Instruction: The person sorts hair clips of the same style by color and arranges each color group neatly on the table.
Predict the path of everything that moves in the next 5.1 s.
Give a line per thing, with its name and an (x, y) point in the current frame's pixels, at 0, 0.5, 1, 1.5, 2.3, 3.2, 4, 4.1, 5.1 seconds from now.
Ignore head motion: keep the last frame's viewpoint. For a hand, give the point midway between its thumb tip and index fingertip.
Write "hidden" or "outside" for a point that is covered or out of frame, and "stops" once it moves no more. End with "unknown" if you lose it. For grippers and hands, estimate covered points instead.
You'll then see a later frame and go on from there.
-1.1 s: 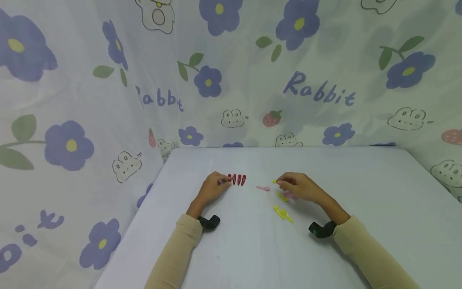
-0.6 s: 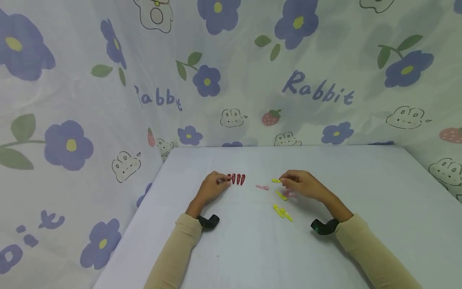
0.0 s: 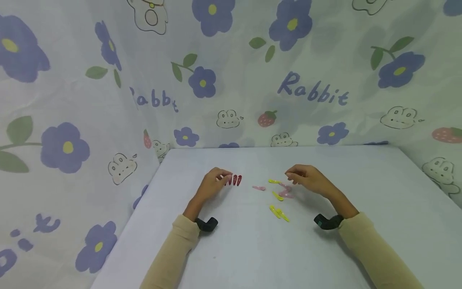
yellow hair clip: (274, 181) (274, 181) (274, 181) (279, 183) (273, 176) (231, 186) (214, 193) (214, 194) hidden
yellow hair clip: (278, 196) (278, 196) (278, 196) (276, 196) (275, 198) (271, 192) (255, 181) (254, 182) (259, 183)
left hand: (227, 177) (253, 182) (262, 179) (269, 182) (266, 179) (228, 181) (215, 189) stops
right hand: (284, 177) (282, 185) (280, 197) (278, 201) (278, 202) (270, 192) (252, 181) (251, 181) (253, 177)

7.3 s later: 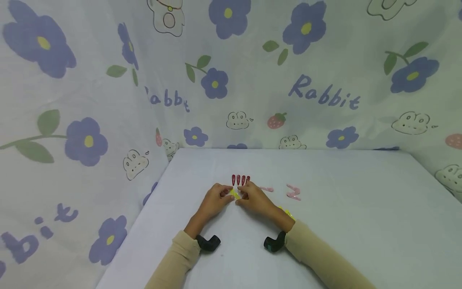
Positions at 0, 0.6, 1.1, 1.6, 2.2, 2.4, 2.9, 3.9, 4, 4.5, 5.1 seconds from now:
right hand: (232, 197) (232, 201) (231, 197) (230, 196) (230, 194) (230, 195) (232, 193) (232, 193) (232, 193) (234, 191) (268, 195)

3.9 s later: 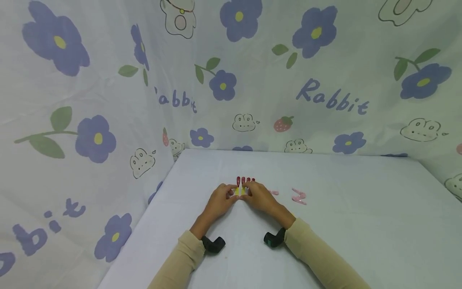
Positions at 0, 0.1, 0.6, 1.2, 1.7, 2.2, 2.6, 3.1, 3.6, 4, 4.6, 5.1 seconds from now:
yellow hair clip: hidden hidden hidden (296, 219) (296, 219) (296, 219) (294, 217) (294, 217) (295, 215) (297, 216) (299, 210) (296, 202)
right hand: (237, 194) (237, 194) (240, 192) (274, 197) (290, 212) (290, 218) (290, 219) (289, 217) (292, 216) (294, 215) (294, 208) (290, 200)

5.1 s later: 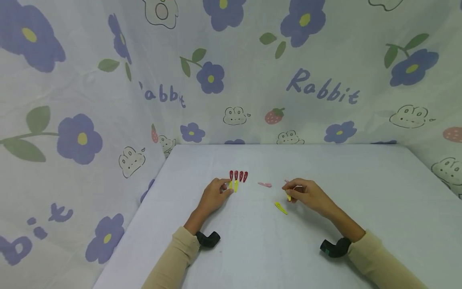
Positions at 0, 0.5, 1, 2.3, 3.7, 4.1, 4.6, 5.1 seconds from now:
yellow hair clip: (288, 195) (285, 191) (282, 189) (251, 183) (241, 187) stops
right hand: (282, 193) (279, 190) (275, 191) (244, 186) (235, 192) stops

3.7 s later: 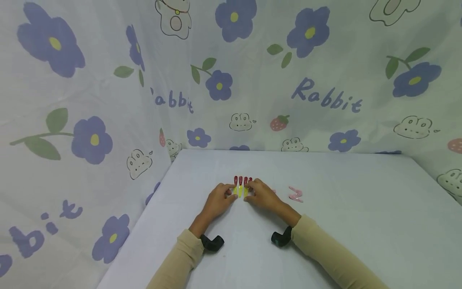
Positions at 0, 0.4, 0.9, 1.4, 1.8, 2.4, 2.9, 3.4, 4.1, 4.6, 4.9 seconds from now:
right hand: (241, 195) (240, 194) (241, 194) (240, 194) (240, 194) (254, 191) (278, 206) (281, 211) stops

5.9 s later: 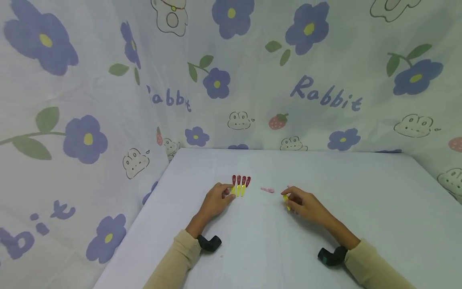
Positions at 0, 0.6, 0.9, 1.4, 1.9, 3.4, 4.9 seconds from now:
yellow hair clip: (287, 201) (287, 197) (285, 197) (283, 197) (276, 195) (250, 190) (247, 191)
right hand: (281, 202) (282, 200) (280, 200) (278, 202) (270, 198) (244, 193) (241, 193)

